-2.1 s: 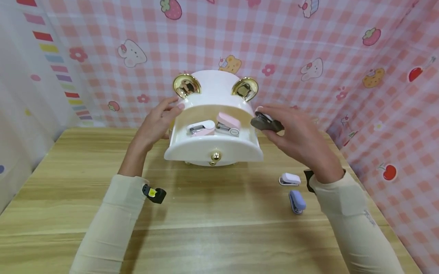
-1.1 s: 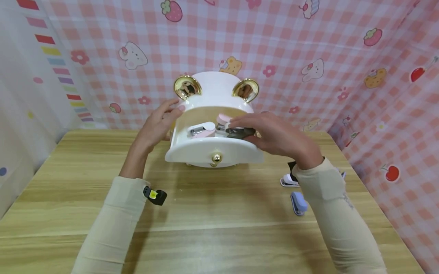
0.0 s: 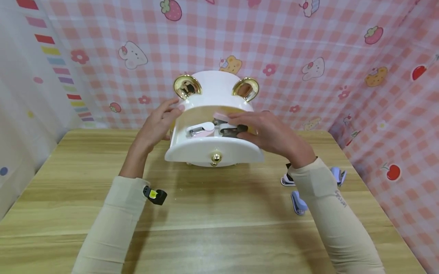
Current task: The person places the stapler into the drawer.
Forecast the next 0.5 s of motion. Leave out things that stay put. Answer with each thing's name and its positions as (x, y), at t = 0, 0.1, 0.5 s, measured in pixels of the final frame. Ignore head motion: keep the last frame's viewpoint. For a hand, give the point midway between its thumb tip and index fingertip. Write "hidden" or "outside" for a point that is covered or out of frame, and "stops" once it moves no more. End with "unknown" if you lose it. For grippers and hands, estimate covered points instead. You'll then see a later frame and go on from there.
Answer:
right hand: (231, 131) (232, 131) (246, 129)

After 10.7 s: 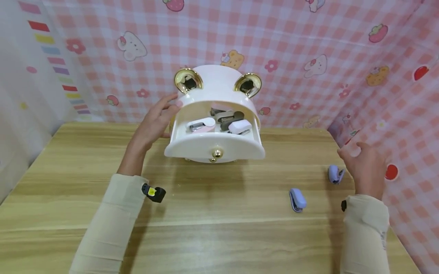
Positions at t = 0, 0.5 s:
right hand: (342, 145) (330, 161)

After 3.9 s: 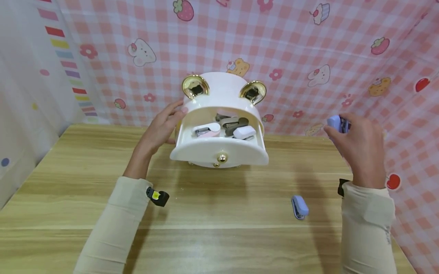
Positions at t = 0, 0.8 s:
blue stapler: (338, 124) (293, 120)
right hand: (325, 124) (280, 121)

